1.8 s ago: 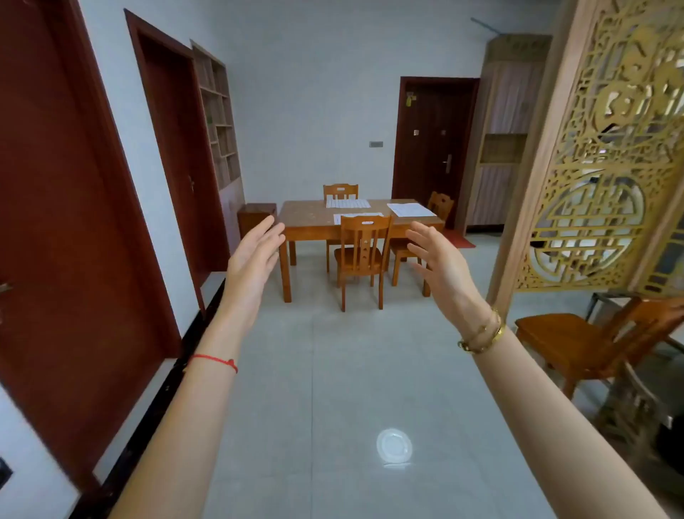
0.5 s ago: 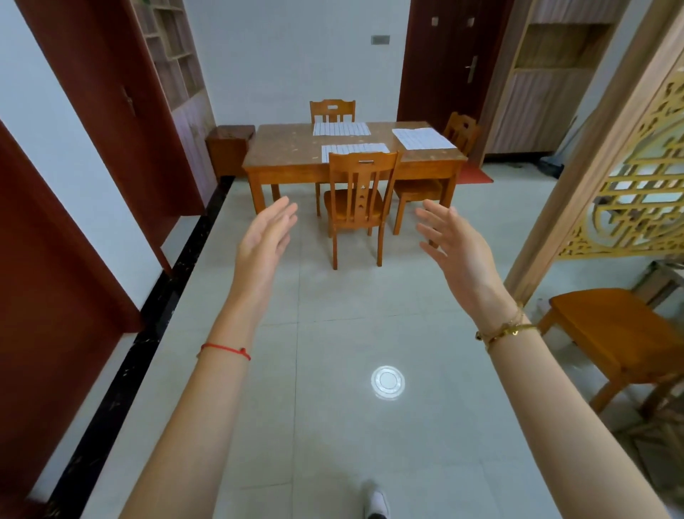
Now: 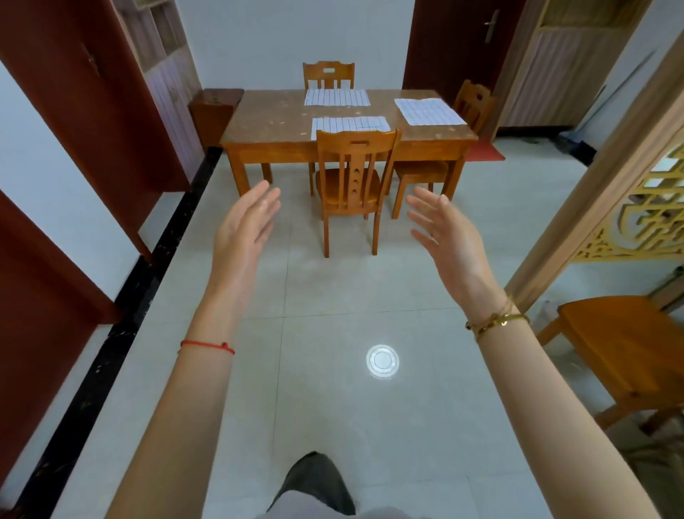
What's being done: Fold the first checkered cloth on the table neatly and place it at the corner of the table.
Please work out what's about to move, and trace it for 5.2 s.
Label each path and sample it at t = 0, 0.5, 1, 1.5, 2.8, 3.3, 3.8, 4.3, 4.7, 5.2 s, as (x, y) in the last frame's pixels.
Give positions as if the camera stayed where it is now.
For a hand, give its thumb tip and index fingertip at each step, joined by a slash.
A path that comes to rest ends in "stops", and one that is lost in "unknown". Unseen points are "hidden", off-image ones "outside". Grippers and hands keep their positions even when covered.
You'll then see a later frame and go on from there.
left hand: (266, 198)/(269, 181) (282, 140)/(284, 132) (294, 112)/(296, 109) (325, 85)/(327, 81) (324, 67)/(326, 66) (322, 78)/(324, 78) (323, 96)/(323, 97) (318, 119)/(317, 119) (319, 135)/(311, 135) (317, 140)/(309, 138)
right hand: (439, 194)/(414, 190) (398, 139)/(383, 141) (387, 116)/(376, 120) (395, 92)/(385, 95) (376, 73)/(370, 76) (372, 81)/(367, 83) (372, 88)/(368, 92) (366, 101)/(363, 106) (353, 102)/(349, 107) (333, 107)/(330, 112)

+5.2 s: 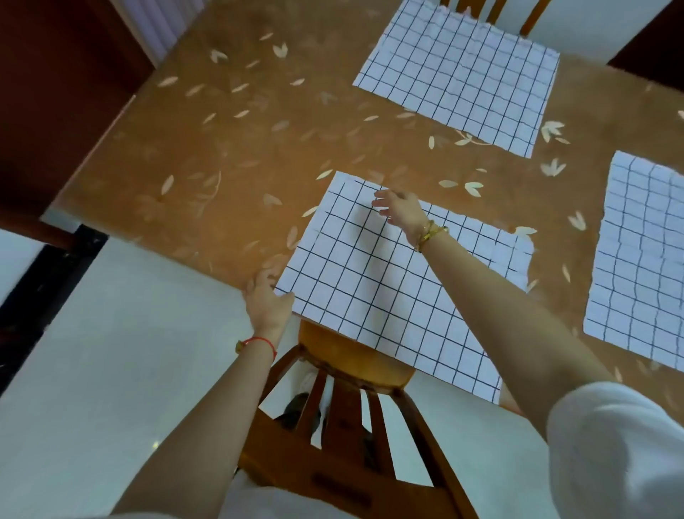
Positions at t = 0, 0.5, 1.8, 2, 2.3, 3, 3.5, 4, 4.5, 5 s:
white checkered cloth: (404, 278) (404, 278) (403, 285) (382, 280) (382, 274) (408, 275) (465, 307) (438, 307) (436, 259) (442, 219)
left hand: (290, 296)/(276, 274) (290, 287)/(276, 275) (280, 278)/(271, 276) (270, 253)/(260, 247) (258, 200)/(259, 200) (284, 100)/(297, 101) (294, 17)/(307, 13) (356, 65)/(368, 59) (373, 103)/(382, 85) (388, 88)/(398, 74)
right hand: (385, 195)/(373, 200) (352, 175)/(353, 176) (380, 182)/(380, 183) (401, 176)/(404, 184) (454, 168)/(447, 176) outside outside outside outside (656, 200)/(660, 204)

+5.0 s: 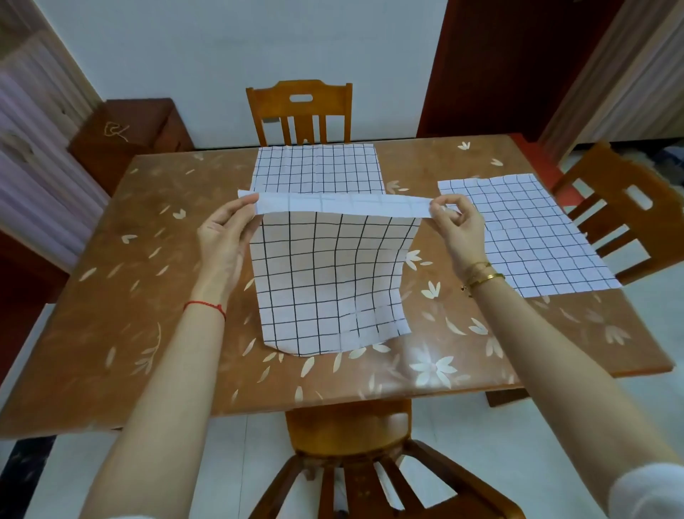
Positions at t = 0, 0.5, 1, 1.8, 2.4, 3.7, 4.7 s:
white checkered cloth: (336, 270) (341, 292) (344, 297) (344, 298) (342, 299) (344, 346) (343, 345)
left hand: (255, 211)/(257, 202) (272, 284)/(274, 276) (281, 331)/(272, 323) (291, 334)/(278, 328) (292, 323)/(279, 327) (289, 345)/(285, 321) (296, 335)/(294, 304)
right hand: (430, 205)/(432, 206) (413, 260)/(412, 253) (409, 322)/(416, 314) (412, 334)/(415, 332) (410, 330)/(410, 326) (361, 325)/(360, 307) (359, 310)/(360, 294)

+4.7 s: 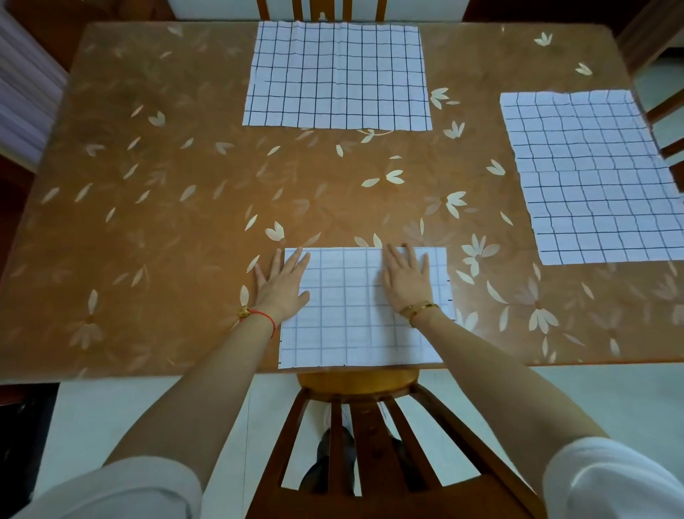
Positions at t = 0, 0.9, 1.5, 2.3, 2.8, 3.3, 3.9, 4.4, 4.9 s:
white checkered cloth: (363, 306) (366, 307) (365, 307) (378, 309) (407, 309) (417, 308) (415, 310) (369, 310) (370, 318)
left hand: (308, 290)/(307, 252) (296, 269)/(285, 245) (297, 258)/(290, 250) (331, 262)/(333, 263) (410, 263)/(405, 264) (377, 283)/(379, 278) (381, 307)/(371, 304) (337, 314)/(324, 304) (332, 323)/(322, 306)
right hand: (386, 267)/(387, 246) (371, 288)/(368, 263) (372, 288)/(367, 261) (379, 296)/(370, 282) (436, 296)/(419, 294) (444, 308)/(461, 317) (446, 310)/(461, 317) (404, 305)/(413, 312) (413, 322)/(414, 324)

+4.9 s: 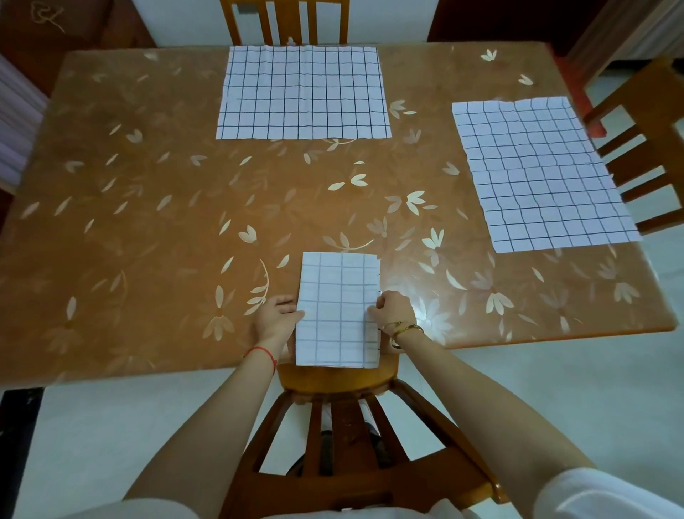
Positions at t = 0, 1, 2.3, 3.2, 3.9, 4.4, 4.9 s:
white checkered cloth: (338, 309) (329, 305) (328, 305) (327, 306) (328, 306) (328, 306) (325, 320)
left hand: (302, 316)/(294, 301) (291, 293)/(290, 264) (290, 292)/(290, 261) (289, 347)/(292, 336) (290, 303)/(286, 287) (296, 301)/(288, 288) (292, 304)/(294, 297)
right hand: (378, 311)/(378, 311) (363, 300)/(364, 272) (312, 279)/(305, 258) (323, 287)/(322, 259) (369, 311)/(378, 298) (369, 311)/(379, 297) (369, 303)/(360, 286)

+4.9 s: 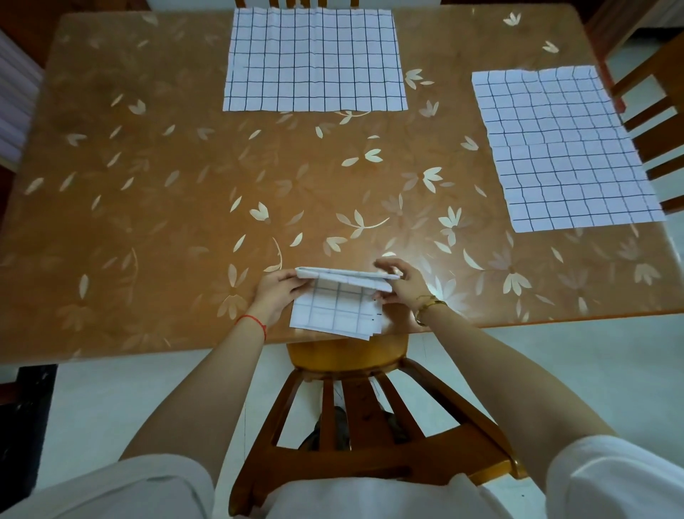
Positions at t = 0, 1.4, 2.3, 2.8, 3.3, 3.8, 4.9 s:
white checkered cloth: (340, 300) (331, 288) (322, 289) (321, 290) (322, 291) (322, 292) (326, 295)
left hand: (306, 283)/(309, 276) (293, 280)/(293, 271) (283, 289)/(287, 257) (278, 289)/(286, 258) (282, 302)/(282, 284) (281, 303)/(281, 282) (299, 298)/(293, 277)
right hand: (385, 282)/(376, 265) (371, 276)/(361, 267) (334, 283)/(326, 258) (343, 286)/(344, 263) (311, 324)/(306, 306) (365, 328)/(367, 331) (372, 303)/(370, 299)

